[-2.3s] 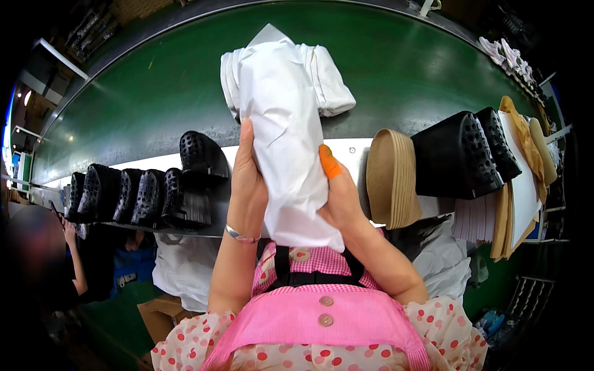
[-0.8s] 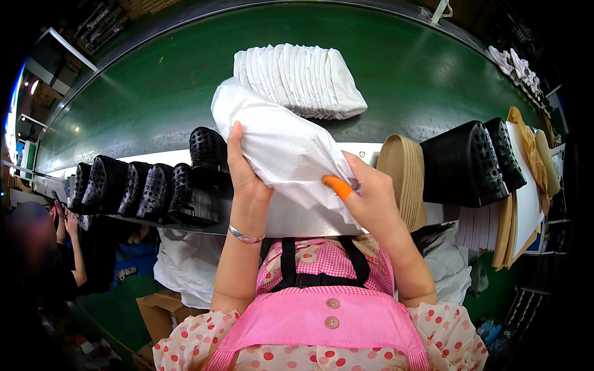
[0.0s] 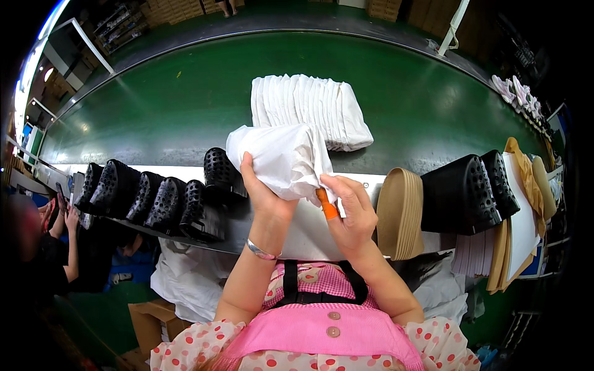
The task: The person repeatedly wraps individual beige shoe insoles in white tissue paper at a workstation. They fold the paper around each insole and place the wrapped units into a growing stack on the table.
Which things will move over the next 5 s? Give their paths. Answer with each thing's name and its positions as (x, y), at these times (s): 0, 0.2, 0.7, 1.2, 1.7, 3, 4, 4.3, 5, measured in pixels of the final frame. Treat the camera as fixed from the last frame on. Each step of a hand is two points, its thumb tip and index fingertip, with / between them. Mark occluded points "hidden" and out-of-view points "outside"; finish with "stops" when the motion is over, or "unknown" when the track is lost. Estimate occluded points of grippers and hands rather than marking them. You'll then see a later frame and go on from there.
insole wrapped in white tissue: (278, 160) (273, 159) (257, 152) (269, 164) (272, 159) (306, 260) stops
left hand: (245, 153)/(272, 136) (240, 154)/(267, 135) (254, 165)/(266, 143) (244, 165)/(262, 143) (249, 170)/(272, 149) (288, 200)/(297, 200) (288, 213)/(290, 206) (277, 217)/(288, 221) (268, 228)/(289, 226)
right hand: (324, 196)/(327, 177) (319, 201)/(318, 181) (342, 185)/(322, 177) (330, 201)/(308, 195) (329, 207)/(306, 192) (305, 199)/(325, 205) (313, 181)/(305, 167) (306, 200)/(302, 191) (317, 212)/(307, 205)

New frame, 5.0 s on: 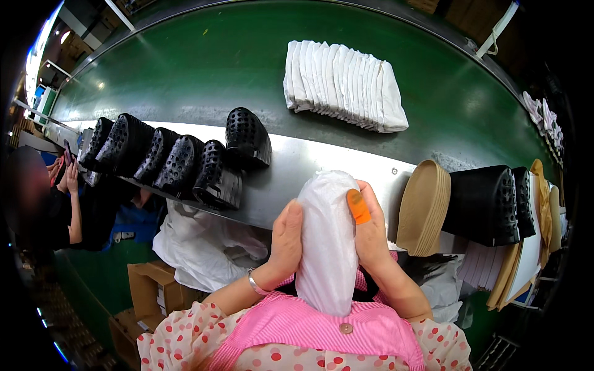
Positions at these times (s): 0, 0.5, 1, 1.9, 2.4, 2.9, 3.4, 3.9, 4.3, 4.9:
insole wrapped in white tissue: (328, 241) (327, 240) (304, 161) (438, 84) (268, 53) (276, 77) (271, 74) hidden hidden hidden
stack of white wrapped insoles: (342, 85) (342, 85) (342, 85) (342, 85) (342, 85) (333, 88) (332, 89) (325, 80) stops
beige insole: hidden hidden hidden hidden hidden hidden hidden (416, 199) (404, 191) (340, 187)
left hand: (294, 203)/(315, 204) (293, 236)/(321, 229) (266, 152)/(305, 139) (325, 109)/(326, 104) (258, 60)/(262, 56) (277, 75)/(278, 75) (275, 78)/(279, 80) (427, 189)/(422, 191) (400, 177)/(404, 178) (315, 157)/(333, 153)
right hand: (352, 193)/(340, 184) (355, 194)/(345, 181) (337, 212)/(365, 153) (450, 113)/(441, 107) (342, 93)/(356, 84) (386, 112)/(395, 112) (381, 109)/(396, 107) (434, 209)/(441, 186) (405, 202)/(423, 180) (520, 229)/(531, 225)

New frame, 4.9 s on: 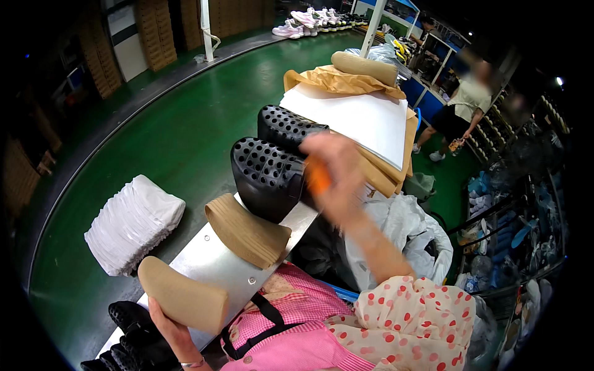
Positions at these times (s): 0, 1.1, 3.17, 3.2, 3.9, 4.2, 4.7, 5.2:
beige insole: (183, 294) (221, 282) (130, 271) (130, 273) (130, 270) (128, 271) (124, 258) (135, 266)
white tissue paper sheet: (351, 121) (269, 89) (155, 283) (159, 285) (129, 244) (130, 236) (138, 291) (169, 301)
left hand: (149, 297)/(158, 282) (199, 286)/(198, 265) (147, 303)/(138, 285) (145, 303)/(138, 285) (153, 303)/(138, 288) (147, 300)/(135, 289) (162, 298)/(147, 281) (167, 297)/(158, 278)
right hand: (307, 161)/(309, 145) (277, 125)/(284, 105) (148, 276)/(119, 233) (152, 278)/(122, 239) (157, 293)/(126, 243) (166, 268)/(148, 252) (161, 312)/(136, 293) (151, 287)/(144, 234)

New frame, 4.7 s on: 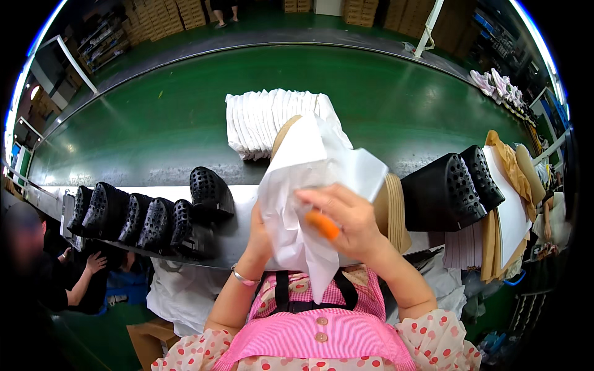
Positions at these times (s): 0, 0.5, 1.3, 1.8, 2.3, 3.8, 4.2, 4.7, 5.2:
beige insole: (288, 148) (292, 163) (290, 204) (279, 209) (306, 184) (287, 160) (251, 150) (237, 148) (262, 153)
white tissue paper sheet: (306, 190) (297, 216) (305, 244) (290, 243) (316, 212) (299, 201) (267, 178) (256, 173) (269, 165)
left hand: (291, 209)/(290, 184) (294, 211)/(297, 189) (295, 184)/(300, 148) (278, 156)/(271, 156) (285, 191)/(275, 169) (258, 174)/(291, 167) (237, 175)/(251, 156) (228, 174)/(240, 154) (261, 178)/(273, 160)
right hand: (305, 224)/(304, 191) (299, 193)/(327, 147) (283, 225)/(312, 178) (283, 239)/(309, 187) (301, 199)/(343, 153) (335, 189)/(302, 186) (317, 233)/(311, 209) (343, 229)/(343, 174) (297, 236)/(291, 219)

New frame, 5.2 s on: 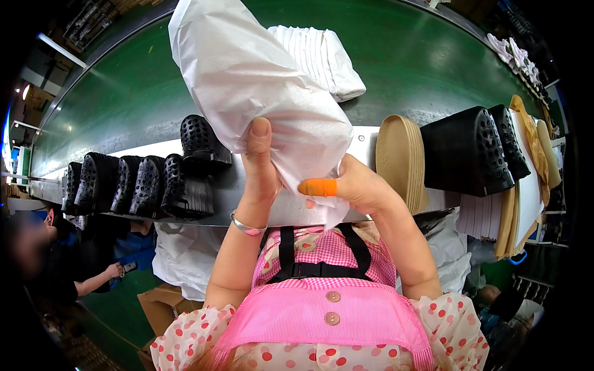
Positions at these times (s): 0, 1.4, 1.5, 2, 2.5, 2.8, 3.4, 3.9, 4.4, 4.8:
beige insole: (255, 88) (256, 104) (258, 106) (276, 118) (308, 173) (327, 215) (336, 235) (328, 234) (329, 237) (317, 221)
white tissue paper sheet: (265, 102) (256, 104) (258, 106) (276, 118) (308, 173) (327, 215) (336, 235) (328, 234) (329, 237) (317, 221)
left hand: (254, 118)/(272, 98) (219, 112)/(249, 86) (225, 116)/(252, 91) (242, 122)/(269, 99) (284, 216)/(312, 188) (314, 268)/(336, 227) (340, 202)/(338, 151) (312, 162)/(321, 169) (288, 206)/(311, 213) (288, 220)/(299, 200)
right hand: (303, 191)/(295, 168) (311, 172)/(301, 149) (335, 159)/(305, 139) (345, 155)/(313, 137) (371, 237)/(360, 207) (328, 199)/(320, 158) (345, 140)/(348, 158) (339, 144)/(346, 147) (341, 146)/(345, 155) (335, 123)/(333, 121)

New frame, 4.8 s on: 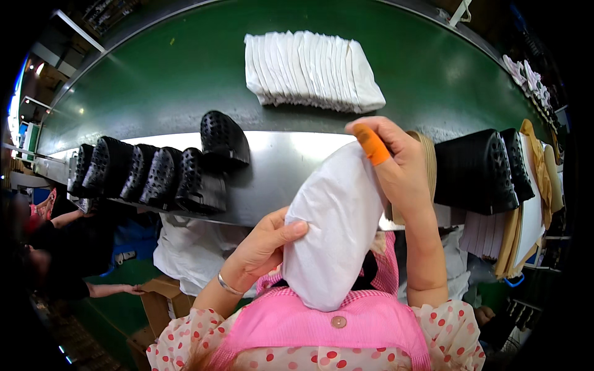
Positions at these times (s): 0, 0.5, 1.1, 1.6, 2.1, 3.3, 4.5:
beige insole: (334, 225) (216, 71) (240, 65) hidden hidden hidden hidden
white tissue paper sheet: (334, 225) (216, 71) (240, 65) hidden hidden hidden hidden
beige insole: hidden hidden hidden (404, 166) (379, 180) (322, 137) (234, 94)
white tissue paper sheet: hidden hidden hidden (533, 190) (533, 190) (526, 187) (300, 81)
left hand: (306, 223)/(316, 204) (208, 69)/(207, 67) (240, 69)/(242, 66) (392, 145)/(389, 146) (385, 178)/(382, 181) (282, 134)/(300, 125) (212, 116)/(238, 95)
right hand: (360, 133)/(357, 130) (373, 88)/(379, 77) (362, 86)/(366, 94) (426, 146)/(427, 122) (393, 157)/(393, 136) (543, 185)/(542, 187) (263, 209)/(260, 199)

